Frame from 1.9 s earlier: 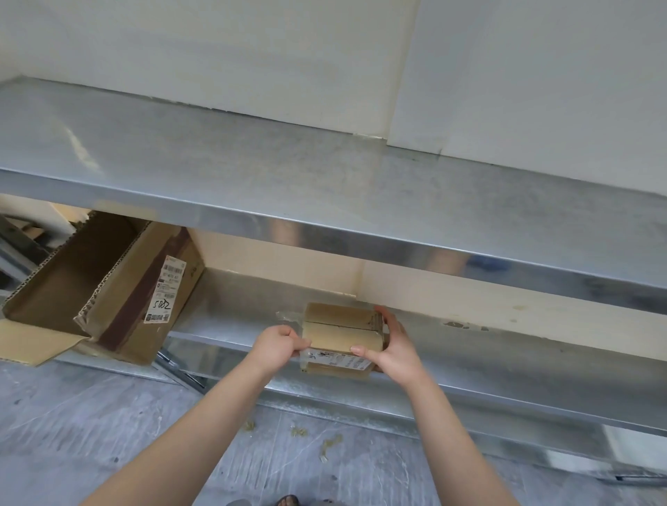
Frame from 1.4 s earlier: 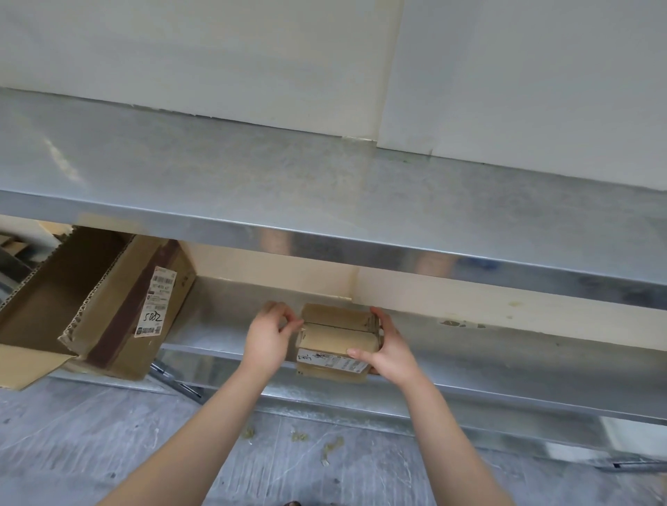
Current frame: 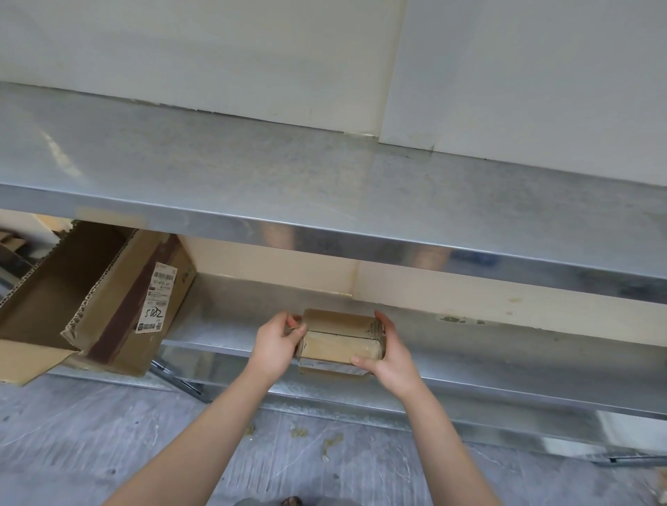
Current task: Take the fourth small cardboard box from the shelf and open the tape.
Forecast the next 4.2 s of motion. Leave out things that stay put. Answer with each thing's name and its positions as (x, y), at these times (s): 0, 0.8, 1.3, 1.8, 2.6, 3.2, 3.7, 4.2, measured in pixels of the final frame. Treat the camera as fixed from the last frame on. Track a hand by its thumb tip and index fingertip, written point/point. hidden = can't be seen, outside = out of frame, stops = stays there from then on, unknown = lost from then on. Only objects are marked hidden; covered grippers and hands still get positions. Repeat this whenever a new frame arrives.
left hand: (304, 324)/(292, 332) (300, 320)/(292, 329) (288, 316)/(302, 308) (299, 329)/(303, 310) (304, 321)/(298, 325) (312, 342)/(300, 308) (311, 338)/(307, 288) (311, 339)/(310, 289)
right hand: (349, 359)/(374, 312) (348, 362)/(374, 313) (351, 361)/(372, 313) (350, 357)/(373, 312) (349, 355)/(372, 310) (347, 349)/(376, 303) (320, 330)/(326, 303) (305, 318)/(309, 314)

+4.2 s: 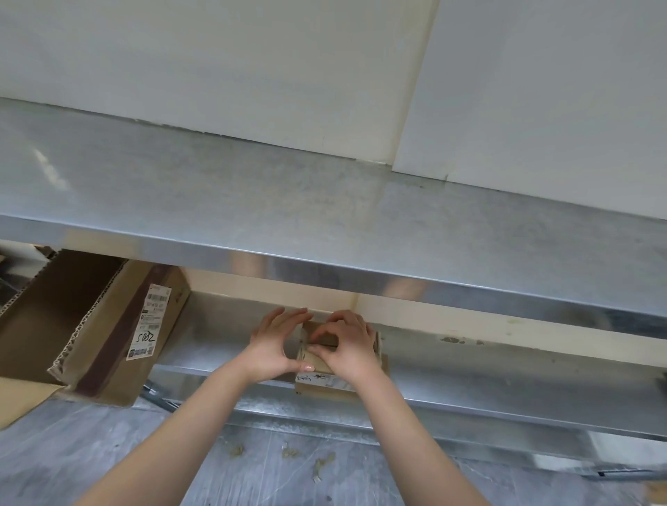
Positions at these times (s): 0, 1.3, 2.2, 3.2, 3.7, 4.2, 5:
right hand: (307, 343)/(311, 338) (351, 344)/(345, 349) (350, 355)/(351, 342) (361, 353)/(362, 345) (386, 355)/(390, 353) (384, 357)/(384, 358) (389, 352)/(387, 351)

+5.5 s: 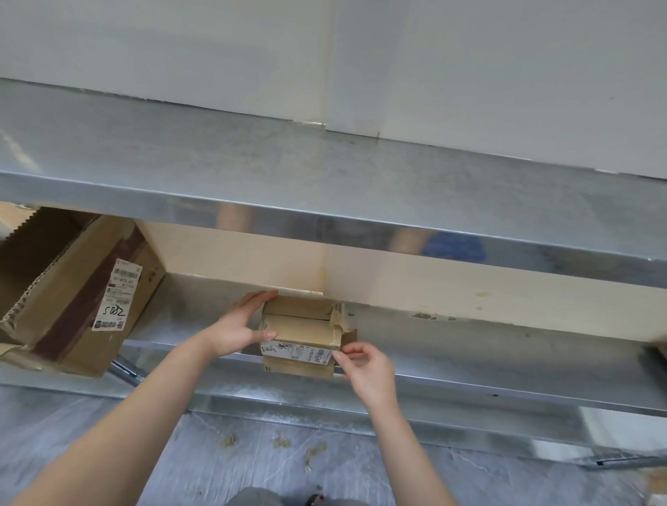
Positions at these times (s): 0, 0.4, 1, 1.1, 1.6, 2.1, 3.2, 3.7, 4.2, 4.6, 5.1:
long strip of packing tape: (339, 318) (339, 318) (333, 317) (336, 317) (353, 313) (345, 316) (340, 308) (342, 303) (343, 307) (346, 308) (346, 316)
right hand: (333, 353)/(340, 353) (332, 351)/(333, 357) (343, 328)/(343, 322) (338, 335)/(342, 320) (352, 315)/(364, 313) (352, 328)/(346, 324) (355, 312)/(344, 310) (345, 304)/(345, 310) (350, 309)/(348, 304) (348, 308)/(349, 307) (345, 315)/(344, 316)

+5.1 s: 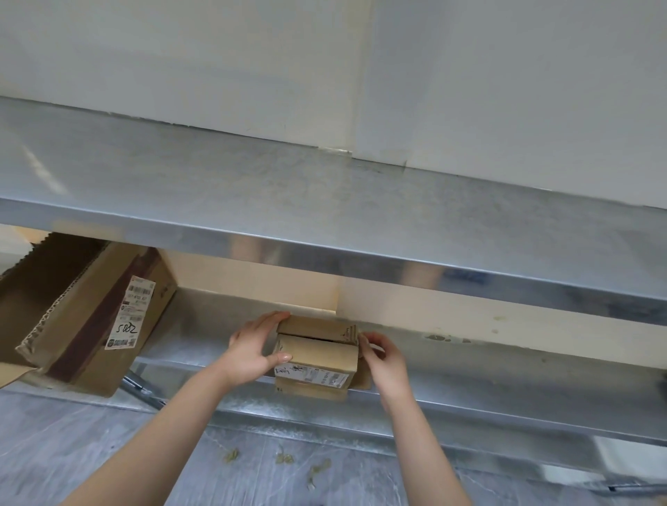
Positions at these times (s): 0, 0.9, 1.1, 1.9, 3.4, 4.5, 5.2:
long strip of packing tape: (362, 339) (360, 372) (355, 391) (340, 479) hidden hidden hidden
small scrap of packing tape: hidden hidden hidden hidden (261, 338) (261, 359) (275, 419)
left hand: (291, 352)/(288, 311) (293, 354)/(281, 309) (292, 352)/(282, 307) (291, 355)/(277, 314) (247, 333)/(259, 330) (266, 362)/(269, 353) (251, 377)/(270, 378)
right hand: (360, 337)/(359, 338) (365, 345)/(362, 349) (367, 369)/(359, 352) (336, 354)/(347, 323) (319, 359)/(338, 317) (321, 367)/(340, 324) (321, 367)/(340, 323)

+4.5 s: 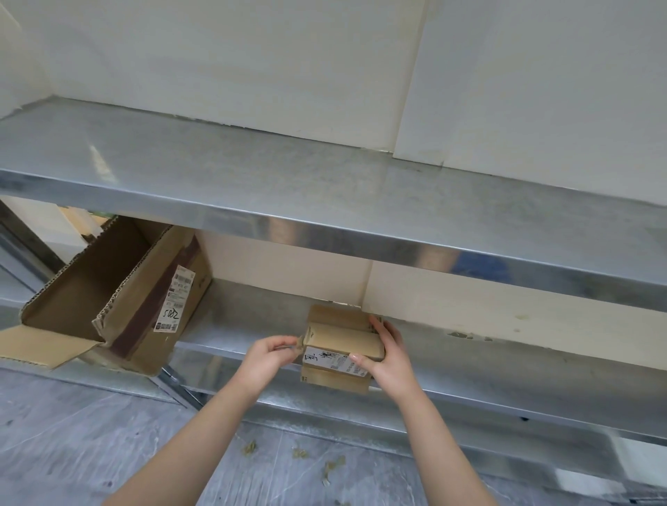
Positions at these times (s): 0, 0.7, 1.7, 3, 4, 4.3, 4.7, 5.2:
small cardboard box with white label: (341, 347) (340, 348) (348, 347) (347, 336) (346, 340) (346, 341) (345, 331) (342, 334)
small scrap of packing tape: (296, 345) (308, 402) hidden hidden hidden hidden hidden hidden
left hand: (300, 348)/(302, 341) (286, 363)/(303, 364) (312, 343)/(314, 317) (344, 361)/(341, 315) (301, 352)/(289, 303) (305, 371)/(295, 321) (312, 347)/(305, 319) (304, 327)/(293, 302)
right hand: (351, 356)/(369, 316) (352, 355)/(368, 316) (384, 350)/(385, 332) (359, 353)/(358, 319) (388, 365)/(413, 321) (376, 375)/(396, 331) (363, 353)/(387, 320) (363, 361)/(404, 316)

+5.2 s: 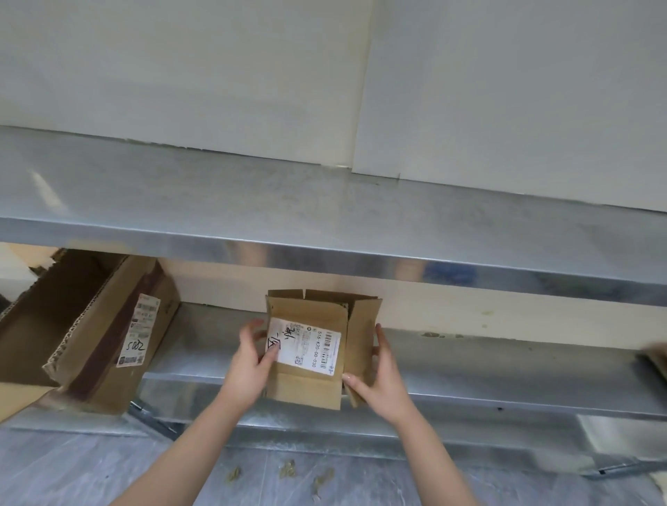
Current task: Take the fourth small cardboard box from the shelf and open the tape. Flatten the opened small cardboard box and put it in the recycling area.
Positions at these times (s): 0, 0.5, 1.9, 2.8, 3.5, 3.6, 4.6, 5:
small cardboard box with white label: (318, 347) (328, 364) (334, 373) (396, 410) outside outside outside outside
left hand: (278, 345)/(266, 320) (299, 396)/(286, 337) (303, 385)/(293, 355) (348, 423)/(356, 360) (664, 464)/(642, 395) outside/(663, 388) outside outside
right hand: (340, 373)/(377, 323) (347, 390)/(372, 343) (359, 395)/(370, 367) (431, 469)/(450, 407) outside outside outside outside

